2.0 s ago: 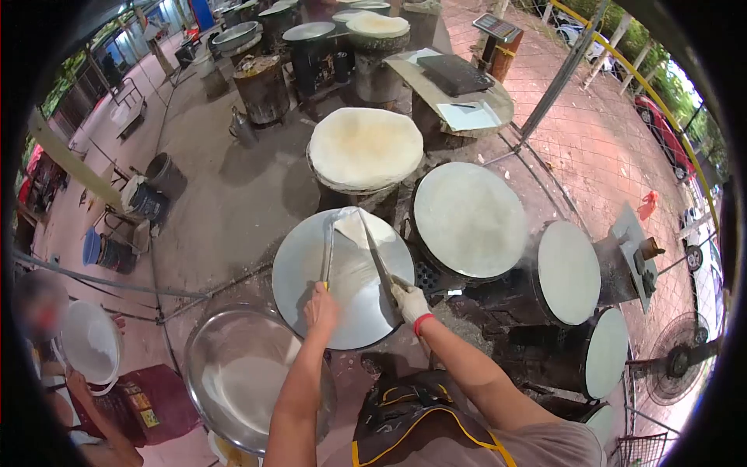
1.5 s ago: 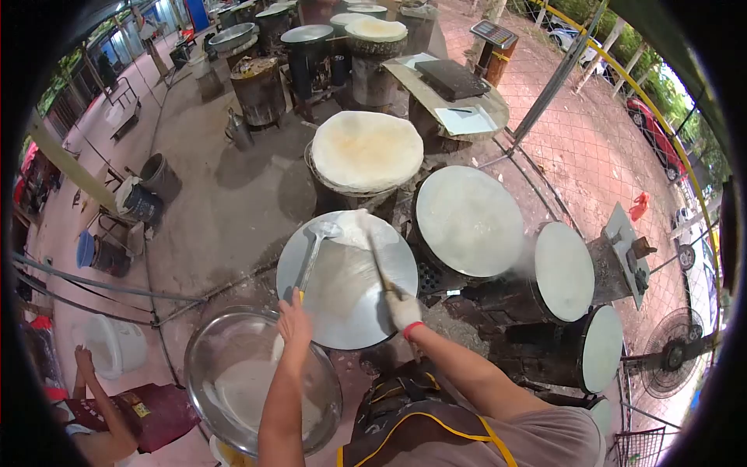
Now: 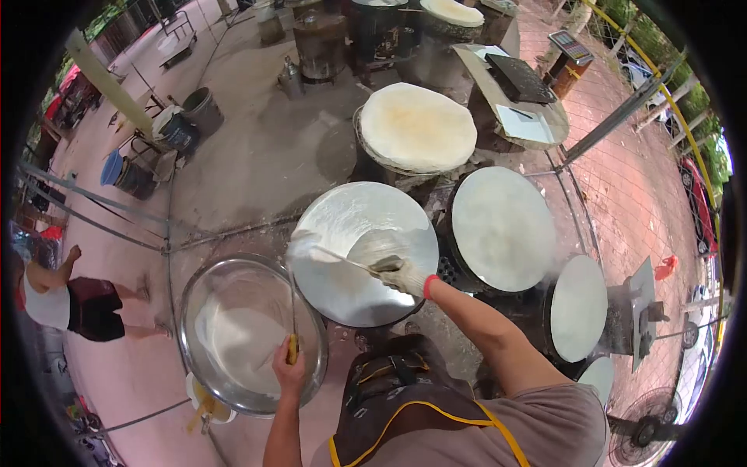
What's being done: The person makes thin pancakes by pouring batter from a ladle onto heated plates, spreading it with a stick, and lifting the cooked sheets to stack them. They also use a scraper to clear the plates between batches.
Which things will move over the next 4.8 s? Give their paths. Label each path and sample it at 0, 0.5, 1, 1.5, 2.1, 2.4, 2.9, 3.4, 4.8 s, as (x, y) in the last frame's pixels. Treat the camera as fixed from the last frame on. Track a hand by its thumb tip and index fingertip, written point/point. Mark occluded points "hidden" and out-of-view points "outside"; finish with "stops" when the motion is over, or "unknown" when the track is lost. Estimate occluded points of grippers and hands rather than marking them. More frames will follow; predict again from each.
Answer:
long-handled metal ladle: (292, 301) (273, 347) (280, 381) (303, 394) (277, 407) (251, 429) (259, 432) (297, 434) (319, 417)
long flat spreading stick: (356, 265) (381, 248) (373, 248) (387, 275) (381, 346) (347, 353) (342, 349) (405, 338) (423, 281)
left hand: (299, 354)/(288, 336) (318, 382)/(310, 376) (328, 404)/(321, 400) (348, 417)/(343, 413) (297, 439)/(298, 430) (271, 458)/(273, 452) (275, 460)/(277, 458) (313, 459)/(318, 458) (336, 438)/(335, 436)
right hand: (382, 275)/(378, 274) (396, 249)/(391, 247) (388, 246)/(383, 247) (417, 265)/(420, 271) (387, 360)/(382, 354) (343, 369)/(348, 361) (339, 364)/(347, 360) (406, 358)/(405, 352) (436, 296)/(435, 282)

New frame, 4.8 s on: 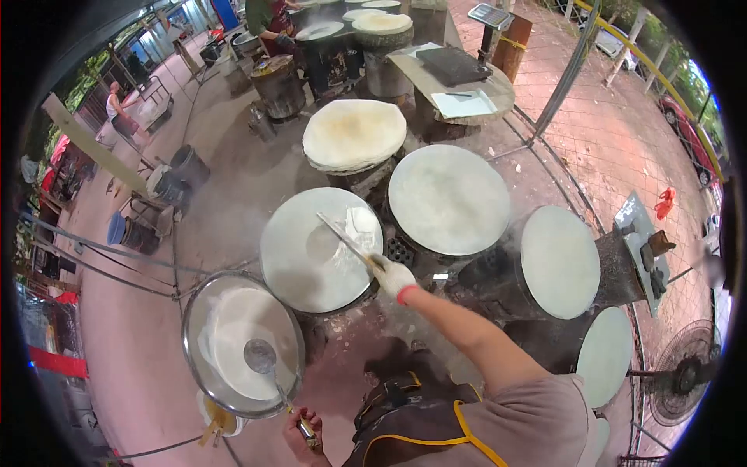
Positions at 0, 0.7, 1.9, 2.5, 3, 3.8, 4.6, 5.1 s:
long-handled metal ladle: (279, 389) (281, 372) (315, 330) (275, 310) (360, 355) (579, 454) (564, 458) outside
long flat spreading stick: (361, 256) (380, 276) (362, 264) (369, 283) (474, 360) outside outside outside
thin round pancake: (600, 438) (600, 438) (600, 438) (600, 438) (600, 438) (579, 464) outside outside
left hand: (296, 411)/(297, 410) (289, 394)/(291, 398) (340, 354)/(340, 360) (290, 356)/(290, 359) (351, 388)/(343, 395) (564, 462)/(564, 465) (556, 455)/(556, 459) outside
right hand: (374, 266)/(375, 256) (385, 301)/(388, 290) (377, 267)/(372, 265) (374, 298)/(373, 293) (466, 388)/(473, 378) outside outside outside

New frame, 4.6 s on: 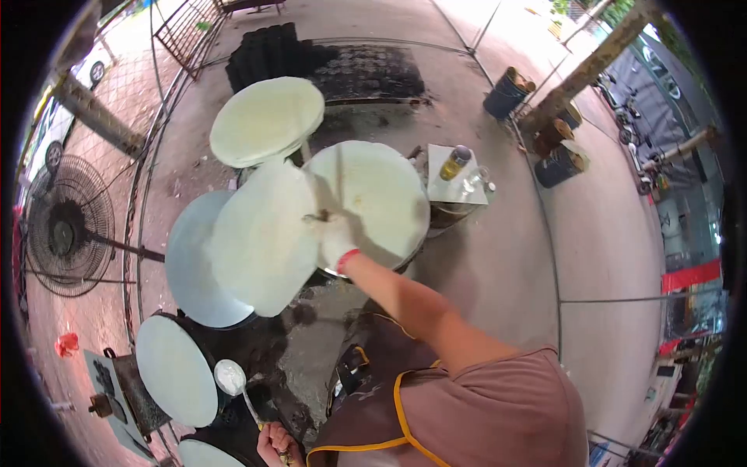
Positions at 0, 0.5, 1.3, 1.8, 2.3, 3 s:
long-handled metal ladle: (247, 403) (267, 385) (274, 400) (260, 389) (266, 389) outside
long flat spreading stick: (320, 208) (434, 198) (375, 149) (260, 16) (259, 149) outside
thin round pancake: (266, 238) (368, 210) (342, 201) (257, 52) (249, 96) (281, 398)
thin round pancake: (368, 204) (359, 212) (348, 193) (269, 65) (262, 115) hidden
left hand: (264, 425)/(269, 436) (280, 410)/(285, 421) (294, 422)/(298, 429) (281, 402)/(288, 412) (291, 402)/(300, 412) outside
right hand: (306, 219)/(310, 222) (430, 199)/(437, 202) (368, 184)/(372, 171) (259, 26)/(260, 17) (270, 142)/(272, 142) outside

